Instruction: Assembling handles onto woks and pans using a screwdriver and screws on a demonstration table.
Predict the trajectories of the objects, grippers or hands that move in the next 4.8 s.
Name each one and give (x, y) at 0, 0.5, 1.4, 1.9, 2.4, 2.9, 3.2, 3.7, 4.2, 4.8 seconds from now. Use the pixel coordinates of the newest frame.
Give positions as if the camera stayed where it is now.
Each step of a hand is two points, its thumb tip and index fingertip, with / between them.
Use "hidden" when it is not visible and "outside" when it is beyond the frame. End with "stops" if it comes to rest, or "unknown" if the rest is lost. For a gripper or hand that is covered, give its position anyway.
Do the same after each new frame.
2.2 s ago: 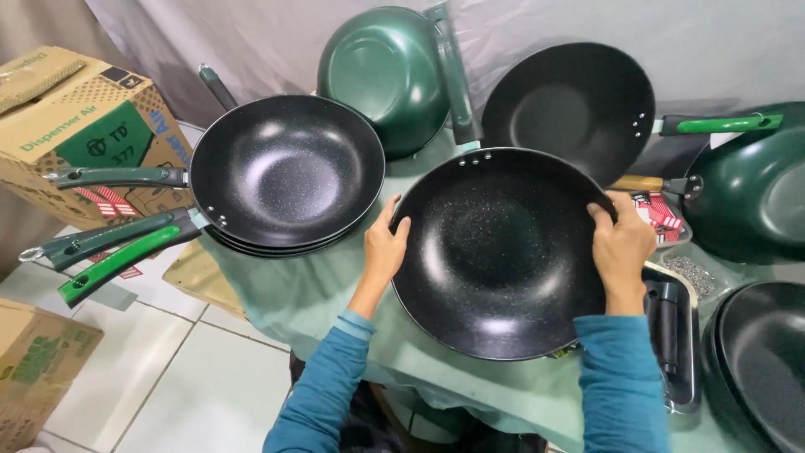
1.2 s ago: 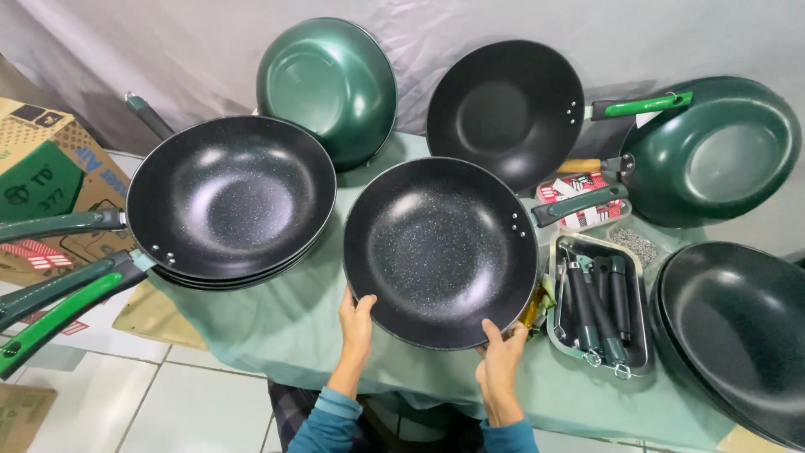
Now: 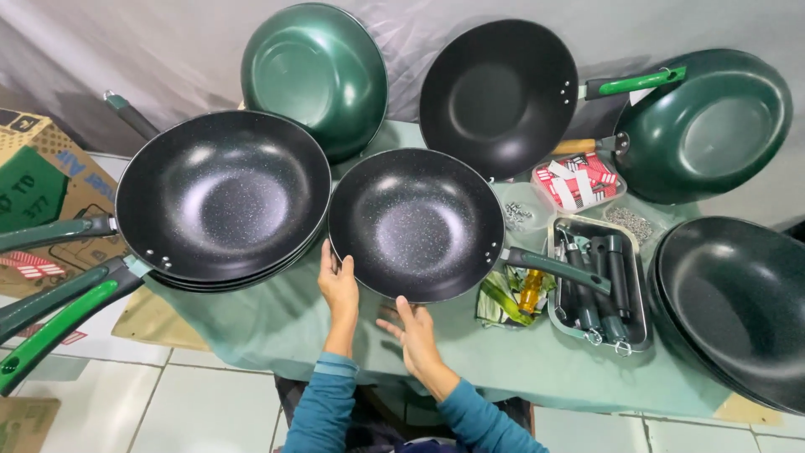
red and white paper tag: hidden hidden (545, 183) (544, 180) (546, 185) (526, 199) (503, 200) (472, 225) (484, 292) (478, 308)
small metal ball chain: hidden hidden hidden hidden hidden hidden hidden (546, 210) (503, 260) (506, 269)
left hand: (348, 259)/(326, 242) (420, 253)/(432, 233) (537, 195)/(550, 188) (527, 185)/(525, 177) (550, 183)/(541, 170) (531, 197)/(523, 186) (508, 199)/(498, 188) (470, 215)/(481, 208) (486, 279)/(497, 276) (488, 289)/(496, 295)
right hand: (401, 298)/(408, 316) (462, 304)/(452, 304) (556, 189)/(560, 189) (552, 181)/(553, 182) (594, 205)/(594, 207) (607, 204)/(607, 211) (620, 177)/(611, 176) (578, 186)/(566, 185) (519, 255)/(507, 253) (529, 259)/(517, 255)

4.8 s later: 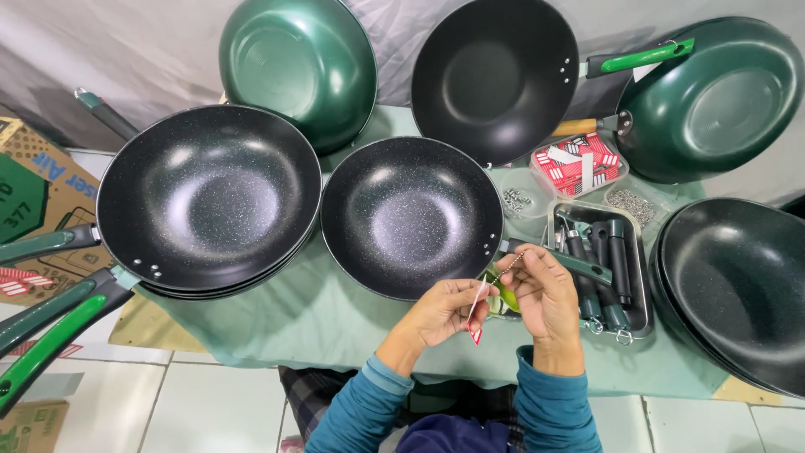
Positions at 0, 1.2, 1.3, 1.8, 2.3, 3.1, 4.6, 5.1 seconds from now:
red and white paper tag: (477, 310) (480, 323) (482, 320) (487, 294) (498, 285) (528, 273) (503, 296) (506, 298)
small metal ball chain: (506, 268) (506, 292) (504, 295) (494, 286) hidden hidden hidden hidden
left hand: (487, 290)/(495, 295) (496, 301)/(505, 301) (496, 297)/(504, 300) (494, 287)/(500, 291) (483, 290)/(490, 294) (430, 275)/(449, 280) (502, 289)/(504, 273) (505, 295)/(506, 277)
right hand: (530, 256)/(518, 252) (543, 265)/(540, 256) (538, 268)/(540, 256) (498, 282)/(493, 264) (518, 275)/(522, 274) (556, 266)/(559, 267) (516, 283)/(509, 273) (517, 279)/(513, 272)

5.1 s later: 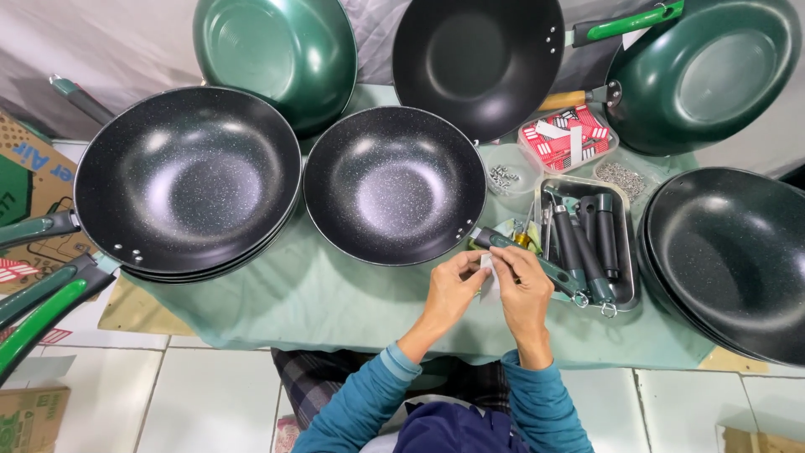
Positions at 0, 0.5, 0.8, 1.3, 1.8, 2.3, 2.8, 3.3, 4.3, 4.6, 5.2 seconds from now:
red and white paper tag: (488, 274) (488, 276) (489, 283) (482, 274) (495, 279) (518, 290) (534, 301) (530, 298) (535, 225) (539, 223) hidden
small metal ball chain: hidden hidden hidden (485, 256) (493, 270) (511, 279) (537, 283) (540, 272) (539, 232) (539, 216) (542, 219)
left hand: (487, 272)/(489, 254) (477, 269)/(489, 255) (485, 262)/(488, 254) (490, 269)/(487, 266) (485, 266)/(486, 264) (502, 272)/(500, 268) (536, 282)/(532, 277) (530, 264)/(529, 262) (520, 203)/(525, 201) (526, 200)/(531, 198) (531, 207)/(536, 205)
right hand: (498, 255)/(494, 248) (500, 256)/(496, 252) (494, 261)/(498, 249) (494, 265)/(486, 251) (503, 279)/(500, 274) (527, 292)/(524, 287) (553, 294)/(557, 293) (553, 283)/(561, 281) (568, 228)/(573, 218) (571, 230)/(588, 214) (571, 228)/(613, 208)

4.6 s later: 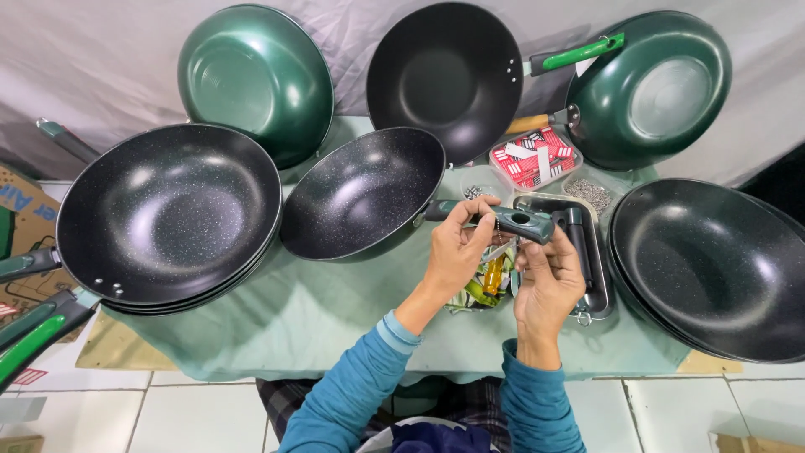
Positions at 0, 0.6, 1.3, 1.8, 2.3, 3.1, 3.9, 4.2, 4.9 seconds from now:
red and white paper tag: (501, 238) hidden hidden hidden hidden hidden hidden hidden (508, 255)
small metal ball chain: (499, 232) (504, 233) (512, 231) (510, 234) (517, 237) (515, 237) hidden hidden (523, 238)
left hand: (487, 217)/(492, 215) (492, 224)/(497, 221) (501, 235)/(504, 228) (491, 232)/(492, 231) (507, 238)/(502, 219) (507, 233)/(512, 223) (512, 239)/(520, 236) (513, 240)/(522, 238) (517, 238)/(518, 229)
right hand: (532, 243)/(546, 227) (532, 241)/(568, 220) (517, 244)/(571, 223) (516, 244)/(572, 225) (516, 246)/(574, 228) (529, 256)/(554, 230) (559, 260)/(554, 232) (555, 259)/(553, 237) (527, 243)/(531, 233)

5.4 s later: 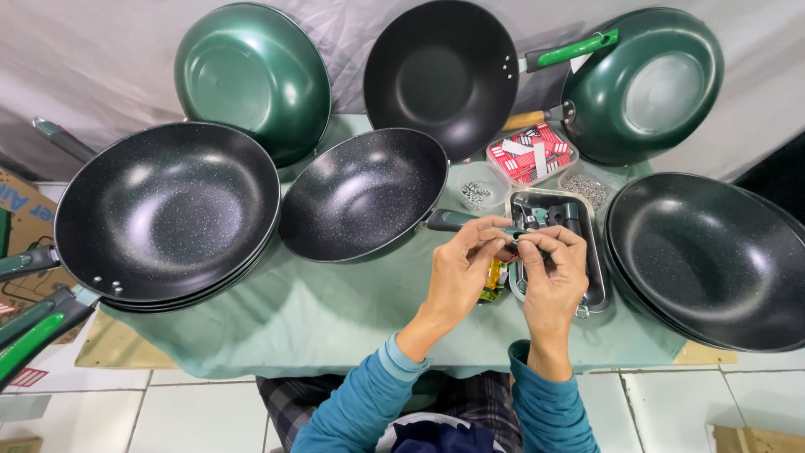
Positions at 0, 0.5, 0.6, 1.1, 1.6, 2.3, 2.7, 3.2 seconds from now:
red and white paper tag: (503, 255) hidden hidden hidden hidden hidden hidden (481, 253)
left hand: (501, 241)/(510, 221) (505, 245)/(510, 202) (504, 248)/(510, 201) (505, 253)/(501, 199) (504, 256)/(500, 202) (503, 251)/(505, 208) (503, 246)/(513, 218) (507, 250)/(493, 204)

